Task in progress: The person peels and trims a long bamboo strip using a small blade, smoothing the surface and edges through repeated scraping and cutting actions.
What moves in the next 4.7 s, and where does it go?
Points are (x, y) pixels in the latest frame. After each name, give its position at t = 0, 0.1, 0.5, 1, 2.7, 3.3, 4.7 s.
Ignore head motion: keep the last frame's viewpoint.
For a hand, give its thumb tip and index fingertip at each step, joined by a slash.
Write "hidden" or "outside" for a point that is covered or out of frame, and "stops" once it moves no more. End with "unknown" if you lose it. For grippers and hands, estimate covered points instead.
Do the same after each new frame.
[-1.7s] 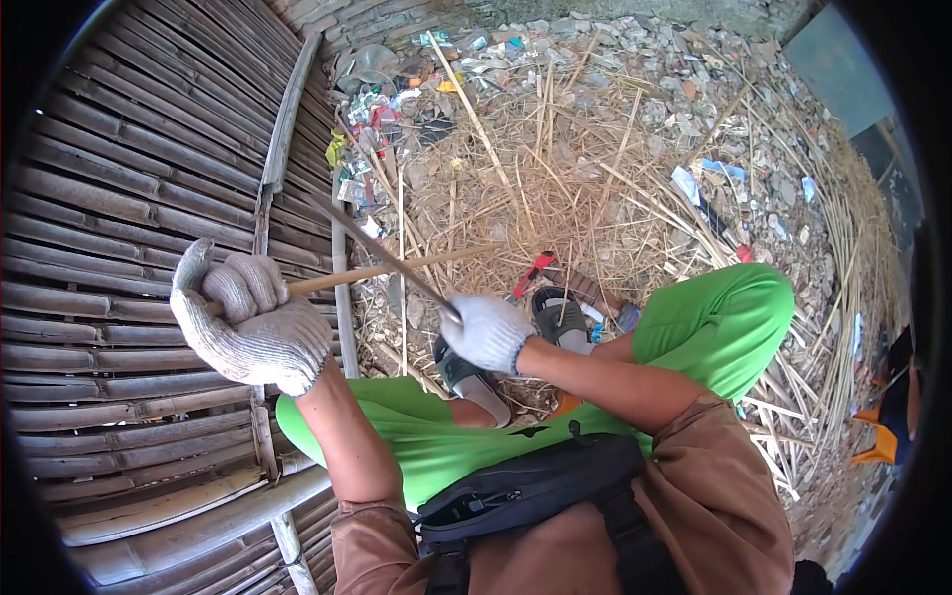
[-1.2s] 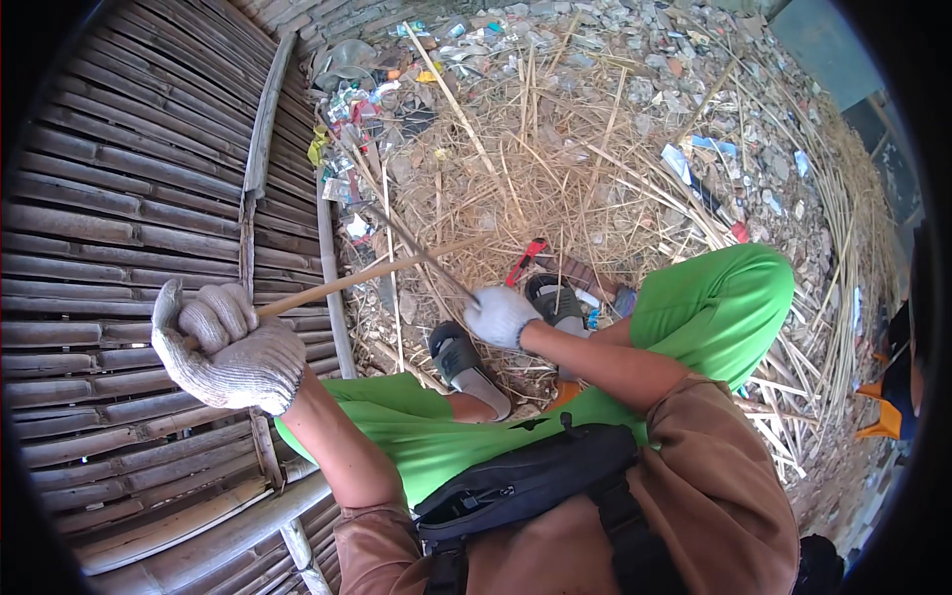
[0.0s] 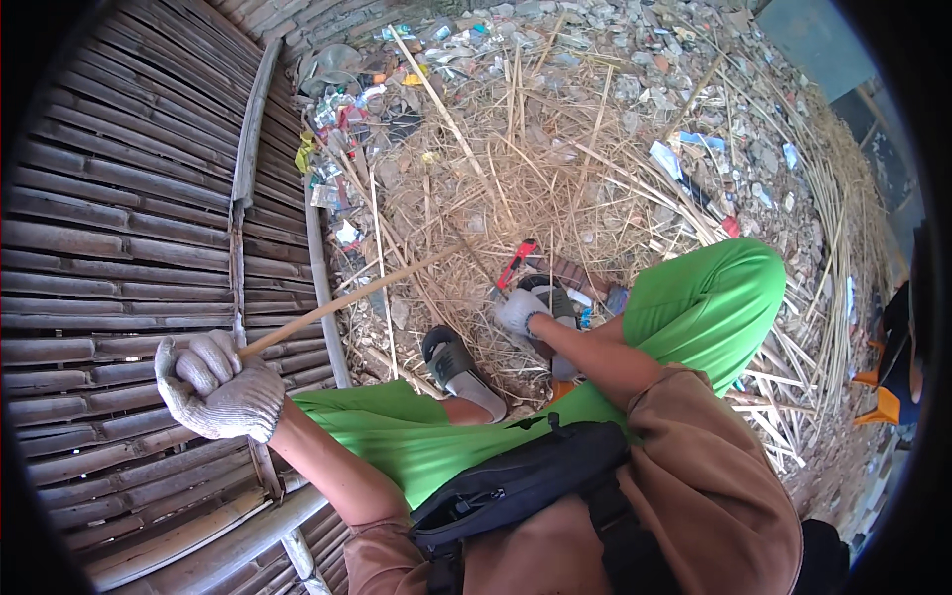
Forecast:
long thin bamboo strip: (330, 308) (319, 326) (310, 327) (316, 326) (300, 330) (336, 369) (340, 371)
dark machete: (478, 262) (473, 271) (514, 243) (573, 203) stops
red utility knife: (516, 262) (516, 262) (516, 262) (491, 273) (446, 248) (403, 329) (416, 316)
left hand: (157, 389)/(160, 362) (161, 389)/(165, 361) (157, 400)/(158, 371) (165, 404)/(162, 369) (150, 375)/(168, 318) (206, 479)/(214, 428) (215, 489)/(216, 439)
right hand: (482, 311)/(492, 314) (490, 316)/(498, 314) (497, 285)/(511, 294) (507, 261)/(506, 248) (454, 257)/(457, 258) (419, 327)/(422, 318) (426, 323)/(431, 320)

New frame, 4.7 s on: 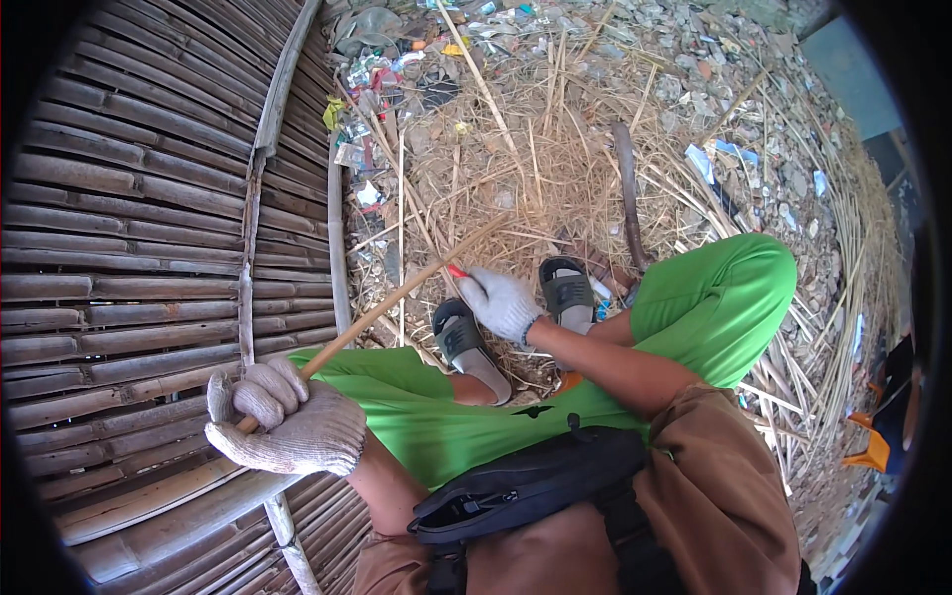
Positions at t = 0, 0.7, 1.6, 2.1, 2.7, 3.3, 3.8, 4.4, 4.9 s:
red utility knife: (458, 274) (468, 271) (510, 254) (411, 296) (458, 270) (460, 269) (438, 284) (448, 268) (495, 246)
left hand: (207, 427)/(218, 371) (208, 424)/(221, 368) (218, 429)/(225, 384) (218, 444)/(240, 410) (223, 445)/(255, 425) (220, 437)/(250, 426) (219, 434)/(246, 426) (215, 436)/(245, 424) (215, 422)/(240, 415)
right hand: (462, 285)/(466, 284) (471, 275)/(476, 276) (511, 266)/(518, 272) (428, 303)/(430, 296) (467, 276)/(475, 283) (457, 283)/(464, 285) (455, 286)/(466, 289) (463, 270)/(472, 280) (490, 255)/(500, 264)

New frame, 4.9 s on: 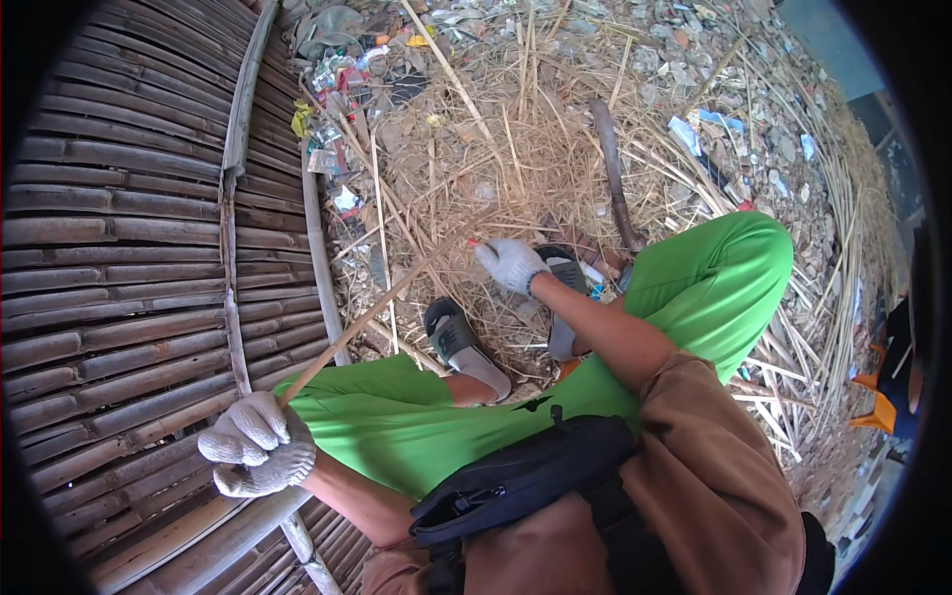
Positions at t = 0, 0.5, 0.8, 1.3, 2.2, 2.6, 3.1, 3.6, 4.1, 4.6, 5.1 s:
long thin bamboo strip: (353, 329) (344, 328) (346, 324) (339, 323) (342, 315) (324, 312) (331, 317) (330, 298) (326, 303) (332, 298) (323, 283)
red utility knife: (473, 242) (442, 256) (461, 245) (441, 255) (492, 227) (494, 223) (496, 218) (449, 234) (437, 236) (490, 212) (502, 154)
left hand: (217, 473)/(239, 461) (207, 464)/(230, 456) (210, 462)/(229, 454) (205, 458)/(221, 452) (193, 444)/(210, 441) (180, 431)/(187, 409) (184, 437)/(194, 418) (165, 409)/(178, 389) (164, 396)/(171, 372) (171, 387)/(181, 370) (139, 402)/(139, 337)
right hand: (469, 253)/(481, 260) (444, 262)/(458, 269) (463, 252)/(476, 259) (452, 256)/(464, 262) (490, 226)/(502, 236) (488, 213)/(503, 223) (494, 215)/(509, 226) (451, 236)/(462, 246) (441, 236)/(455, 251) (486, 214)/(496, 223) (498, 162)/(513, 170)

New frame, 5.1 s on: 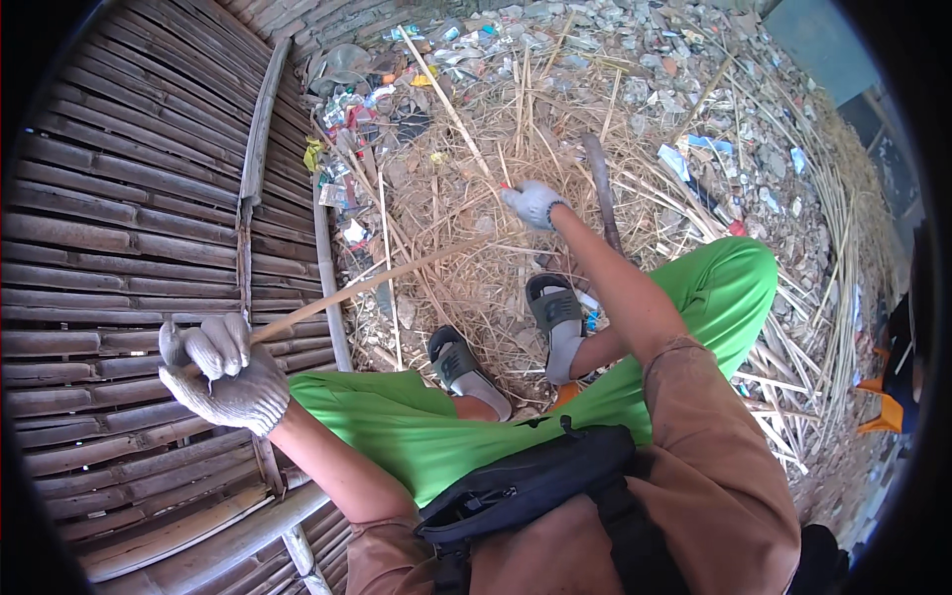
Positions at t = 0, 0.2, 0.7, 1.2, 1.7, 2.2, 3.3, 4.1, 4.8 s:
long thin bamboo strip: (339, 296) (342, 307) (345, 333) (349, 330) (350, 326) (349, 331) (343, 333) stops
red utility knife: (504, 189) (499, 203) (422, 294) (454, 282) (476, 270) (449, 282) (434, 290) (465, 267) (494, 244)
left hand: (163, 385)/(172, 328) (172, 408)/(191, 336) (192, 435)/(239, 414) (198, 426)/(238, 417) (199, 423)/(236, 409) (202, 427)/(229, 407) (195, 425)/(227, 406) (190, 418)/(222, 400) (190, 417)/(221, 401)
right hand: (500, 196)/(515, 204) (490, 211)/(505, 218) (432, 292)/(444, 301) (452, 285)/(465, 294) (467, 271)/(480, 288) (439, 292)/(456, 303) (437, 292)/(455, 303) (469, 264)/(483, 274) (490, 242)/(507, 254)

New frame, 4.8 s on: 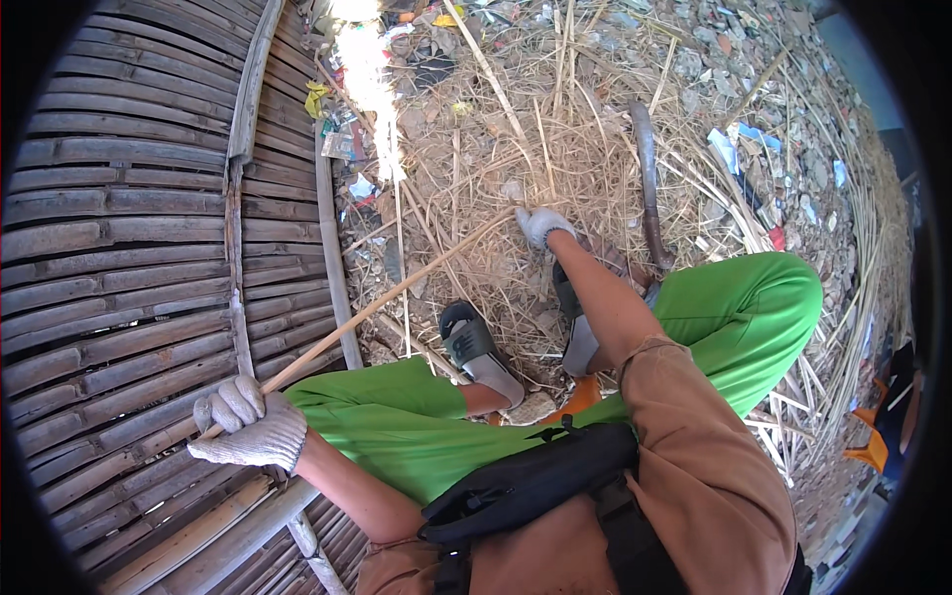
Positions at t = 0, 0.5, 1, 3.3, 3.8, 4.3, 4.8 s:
long thin bamboo strip: (345, 327) (352, 323) (353, 325) (324, 303) (318, 167) (497, 200) (365, 351)
red utility knife: (519, 210) (494, 231) (521, 212) (868, 499) (476, 255) (531, 194) (494, 242)
left hand: (182, 442)/(212, 419) (190, 451)/(214, 427) (194, 457)/(214, 432) (354, 283)/(345, 267) (374, 224)/(361, 197) (442, 323)/(419, 277) (241, 458)/(250, 421)
right hand: (515, 208)/(532, 221) (492, 236)/(510, 244) (516, 212)/(535, 224) unknown

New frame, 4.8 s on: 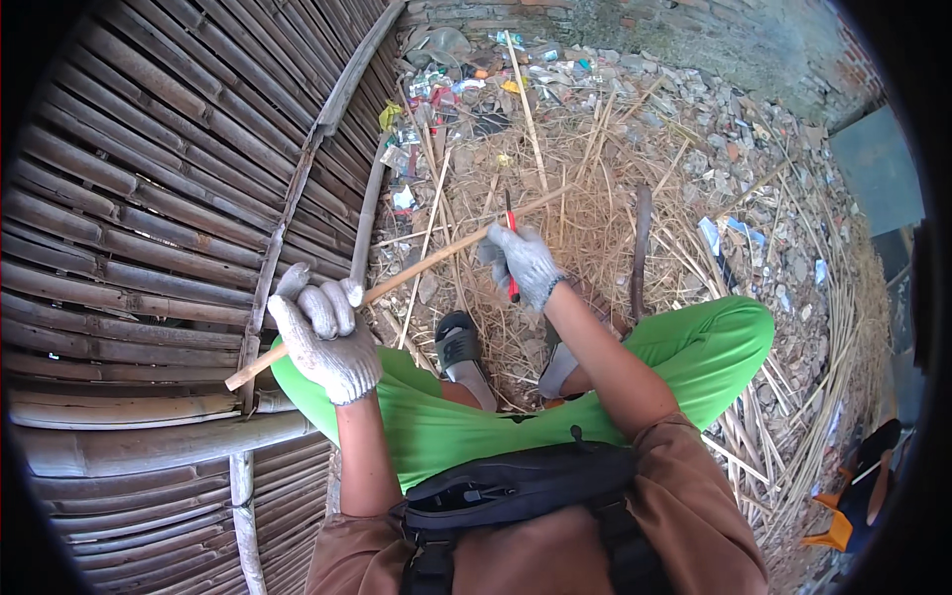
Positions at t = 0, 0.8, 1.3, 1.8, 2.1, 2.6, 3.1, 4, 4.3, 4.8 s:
long thin bamboo strip: (402, 277) (387, 284) (379, 285) (412, 279) (435, 286) (444, 288) (458, 284) stops
red utility knife: (512, 245) (540, 269) (529, 270) (467, 280) (449, 293) (461, 291) (476, 285) (461, 292) stops
left hand: (273, 302)/(304, 270) (276, 279)/(300, 256) (265, 288)/(286, 252) (343, 266)/(364, 241) (367, 290)/(387, 262) (385, 307)/(404, 276) (406, 304)/(426, 275) (391, 306)/(409, 282) (392, 307)/(410, 281) (399, 312)/(417, 286)
right hand: (494, 227)/(488, 244) (532, 273)/(532, 287) (526, 276)/(530, 286) (473, 283)/(478, 289) (450, 302)/(463, 316) (456, 302)/(471, 315) (473, 290)/(483, 307) (462, 298)/(473, 313) stops

